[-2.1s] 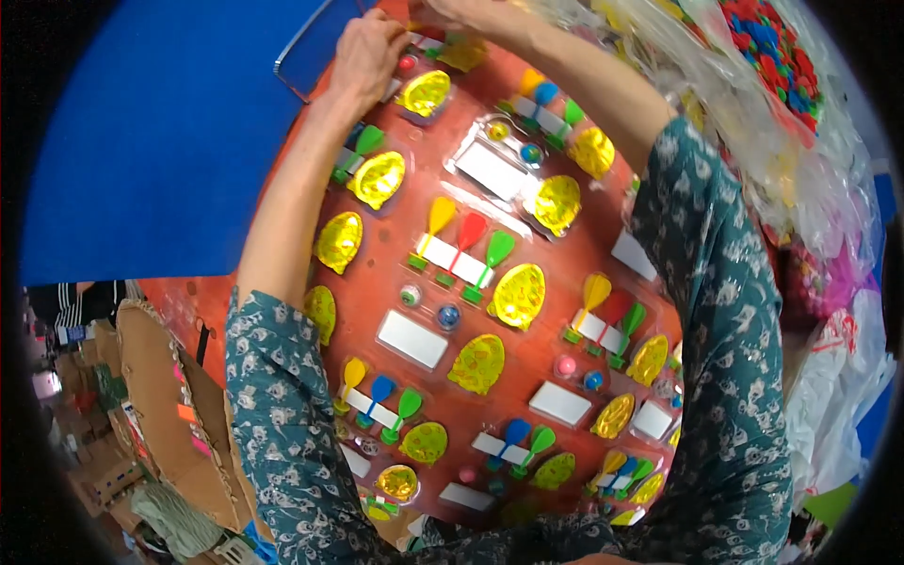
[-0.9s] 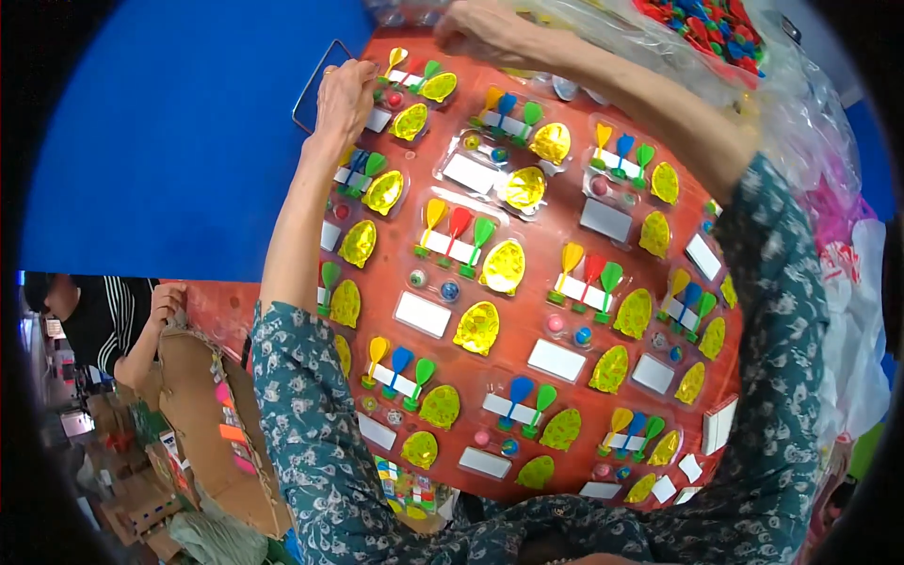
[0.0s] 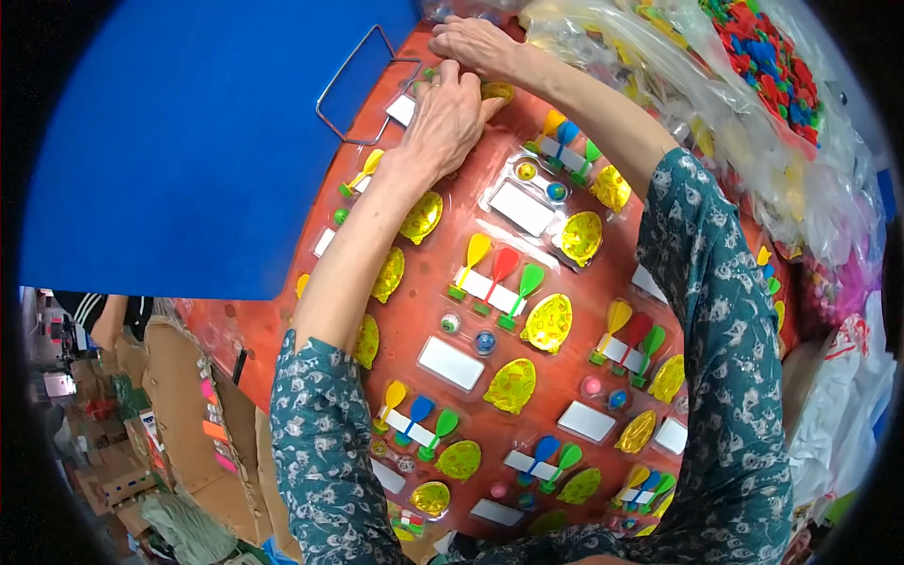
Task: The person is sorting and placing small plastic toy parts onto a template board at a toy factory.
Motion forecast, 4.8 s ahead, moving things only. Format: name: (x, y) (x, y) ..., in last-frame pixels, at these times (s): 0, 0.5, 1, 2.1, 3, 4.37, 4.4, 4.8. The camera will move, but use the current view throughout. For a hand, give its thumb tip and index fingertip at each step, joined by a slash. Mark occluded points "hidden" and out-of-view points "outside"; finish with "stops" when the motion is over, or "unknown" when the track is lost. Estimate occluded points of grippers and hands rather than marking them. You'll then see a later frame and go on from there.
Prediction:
left hand: (496, 101)/(474, 84) (496, 103)/(471, 93) (490, 103)/(464, 93) (470, 79)/(461, 77) (465, 77)/(459, 76) (528, 150)/(528, 130) (533, 149)/(532, 130) (540, 139)/(539, 128)
right hand: (446, 59)/(441, 50) (443, 35)/(437, 30) (459, 69)/(444, 58) (473, 51)/(469, 49) (501, 63)/(497, 50) (575, 126)/(564, 115) (583, 126)/(572, 114) (627, 118)/(611, 113)

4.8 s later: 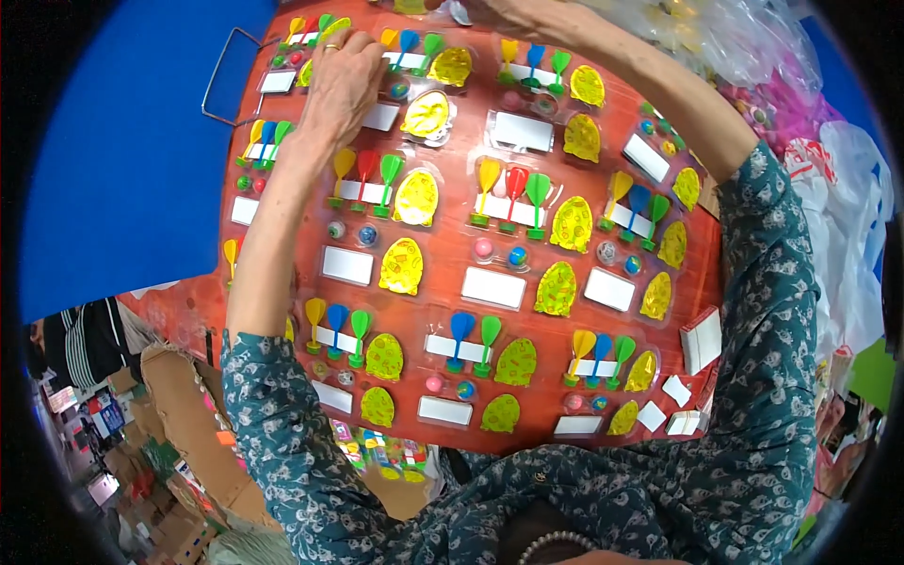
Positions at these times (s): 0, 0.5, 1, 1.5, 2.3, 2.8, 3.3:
left hand: (378, 62)/(375, 55) (278, 215)/(275, 187) (313, 417)/(301, 402) (344, 418)/(324, 405) (432, 408)/(426, 398) (443, 423)/(445, 384) (425, 409)/(411, 380)
right hand: (437, 12)/(422, 15) (617, 45)/(593, 37) (646, 157)/(632, 145) (665, 225)/(661, 206) (695, 273)/(695, 263) (698, 141)/(703, 132) outside

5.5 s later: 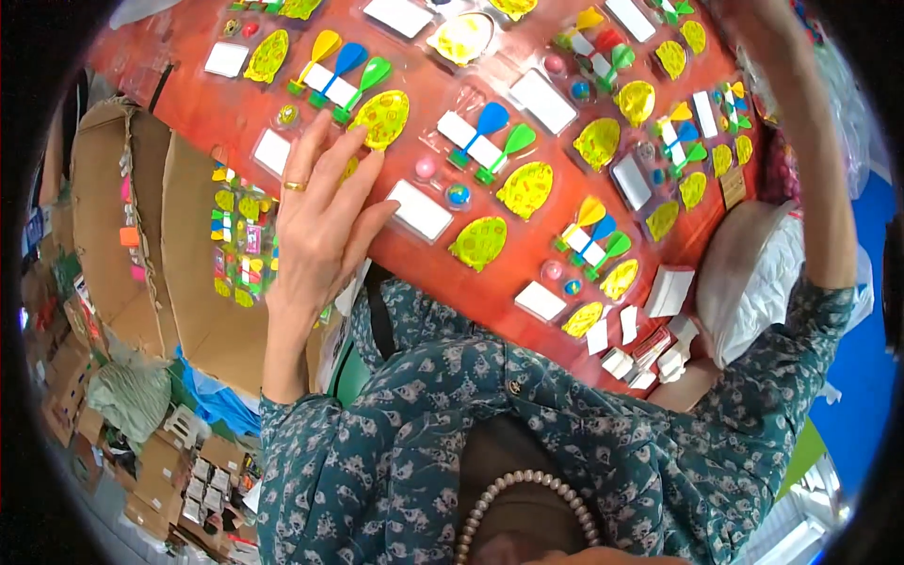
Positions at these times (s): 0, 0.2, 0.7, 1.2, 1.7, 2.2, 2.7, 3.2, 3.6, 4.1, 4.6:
yellow toy dart: hidden (490, 81) (441, 120) (438, 113) (445, 106) stops
white plastic bag with red print: (770, 282) (770, 282) (770, 282) (770, 282) (770, 282) (770, 282) (770, 282) (770, 282) (770, 282) (741, 248) (748, 225)
left hand: (373, 212)/(366, 168) (409, 229)/(404, 165) (421, 225)/(418, 167) (422, 230)/(415, 168) (421, 205)/(420, 159) (439, 240)/(439, 201) (486, 290)/(503, 265) (498, 286)/(513, 275) (501, 300)/(513, 288) (537, 306)/(550, 303) (727, 279)/(734, 272)
right hand: outside (508, 50)/(522, 61) (446, 95)/(478, 86) (458, 104)/(463, 88) (514, 200)/(519, 185) (634, 249)/(639, 238) (588, 278)/(592, 262) (612, 273)/(618, 259) (721, 262)/(725, 251) (712, 305)/(729, 287) (784, 269)/(785, 267)

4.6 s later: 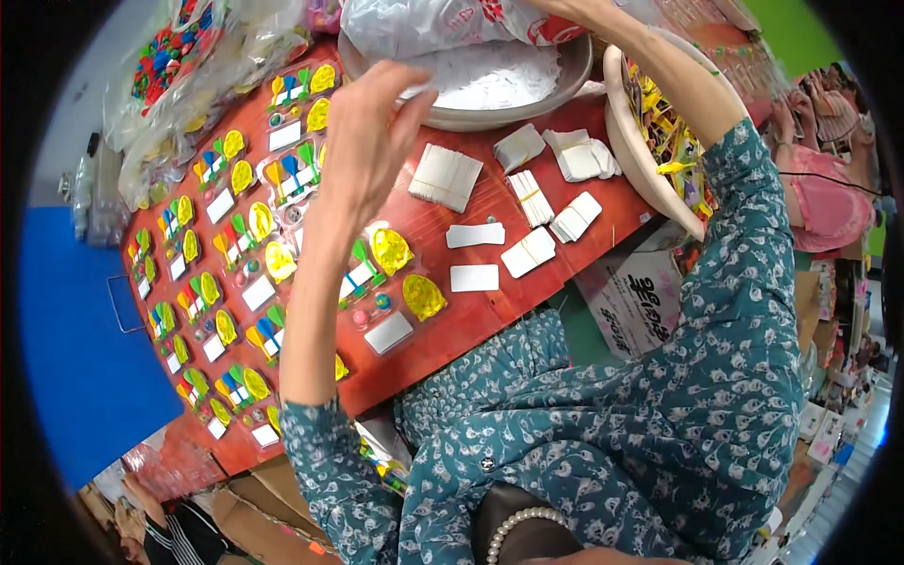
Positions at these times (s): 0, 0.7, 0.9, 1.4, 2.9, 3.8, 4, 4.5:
white plastic bag with red print: (445, 21) (449, 15) (436, 23) (472, 40) outside stops
bunch of small white plastic spoons: hidden hidden (465, 66) (450, 63) (361, 299) (345, 411) (349, 408) (366, 383)
small white plastic spoon: hidden hidden hidden hidden (366, 272) (384, 317) (374, 325) hidden
left hand: (424, 98)/(421, 84) (456, 90)/(459, 64) (445, 76)/(459, 66) (450, 50)/(462, 33) (340, 288)/(339, 277) (325, 406)/(330, 387) (326, 403)/(332, 385) (341, 372)/(345, 353)
right hand: outside outside outside (463, 12)/(471, 8) (356, 256)/(384, 257) (385, 306)/(386, 291) (378, 311)/(380, 302) (331, 349)/(333, 335)

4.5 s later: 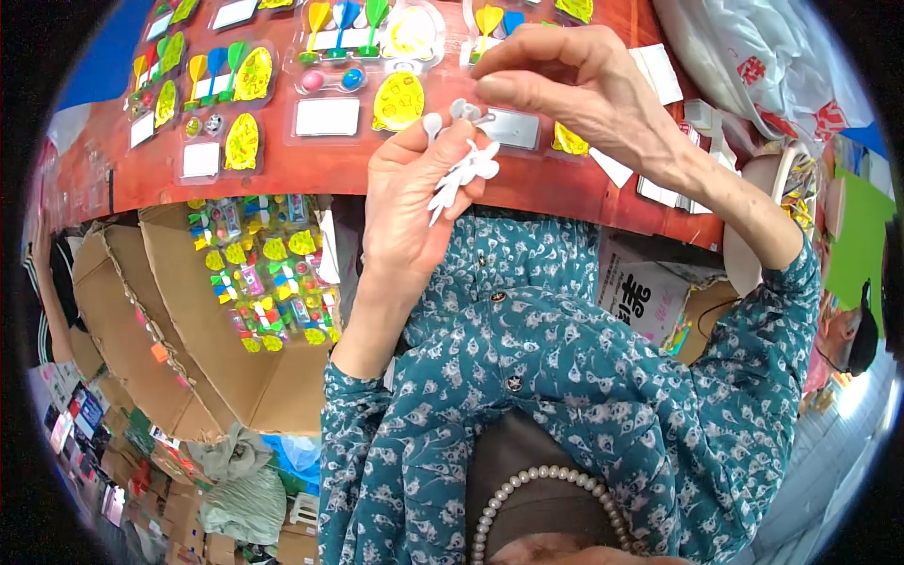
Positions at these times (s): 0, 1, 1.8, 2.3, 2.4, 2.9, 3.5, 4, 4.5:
bunch of small white plastic spoons: (463, 162) (357, 210) (306, 235) (241, 229) (236, 224) (251, 209) (236, 178) (243, 130) (279, 107)
small white plastic spoon: hidden hidden hidden hidden (219, 178) (224, 155) hidden hidden hidden
left hand: (454, 124)/(467, 110) (338, 172)/(359, 149) (282, 203)/(294, 179) (219, 208)/(231, 179) (214, 199)/(226, 173) (219, 178)/(241, 159) (209, 145)/(235, 121) (218, 103)/(243, 71) (256, 60)/(285, 44)
right hand: (494, 86)/(487, 78) (316, 95)/(329, 84) (181, 132)/(192, 124) (183, 167)/(198, 151) (202, 170)/(215, 157) (225, 136)/(235, 131) unknown

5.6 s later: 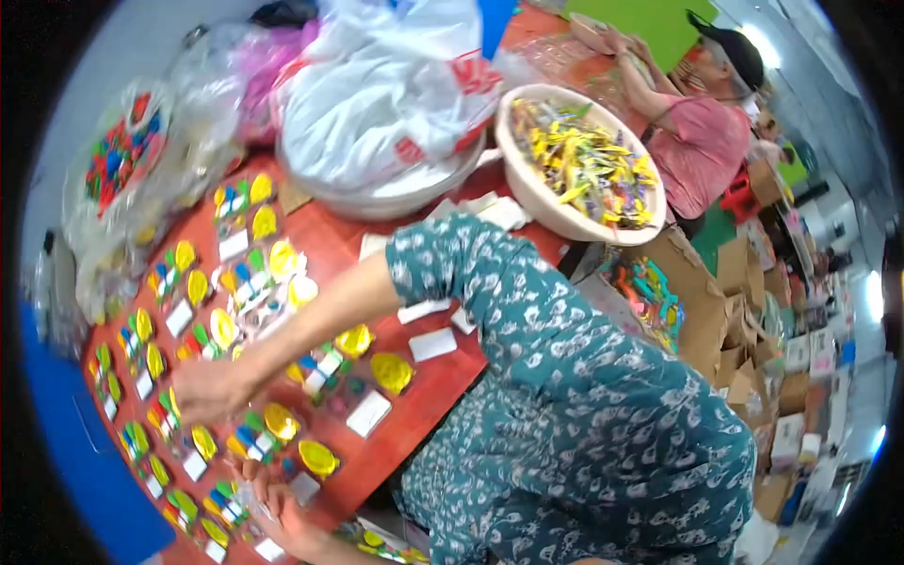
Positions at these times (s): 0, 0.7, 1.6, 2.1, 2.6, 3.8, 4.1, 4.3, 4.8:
bunch of small white plastic spoons: (257, 494) hidden (286, 494) (300, 544) (284, 530) (285, 488) (288, 477) (288, 472) (288, 468)
small white plastic spoon: hidden hidden hidden hidden hidden hidden (242, 448) (239, 355) hidden
left hand: (237, 479)/(229, 461) (232, 429)/(219, 409) (261, 485)/(262, 468) (275, 537)/(268, 519) (254, 523)/(255, 509) (257, 489)/(253, 466) (262, 476)/(263, 448) (264, 468)/(266, 437) (264, 468)/(263, 436)
right hand: (191, 429)/(201, 410) (259, 472)/(258, 452) (205, 420)/(208, 411) (170, 447)/(167, 443) (240, 511)/(243, 503) (258, 483)/(257, 469) (227, 446)/(224, 440) (237, 342)/(238, 340) (281, 312)/(269, 310)

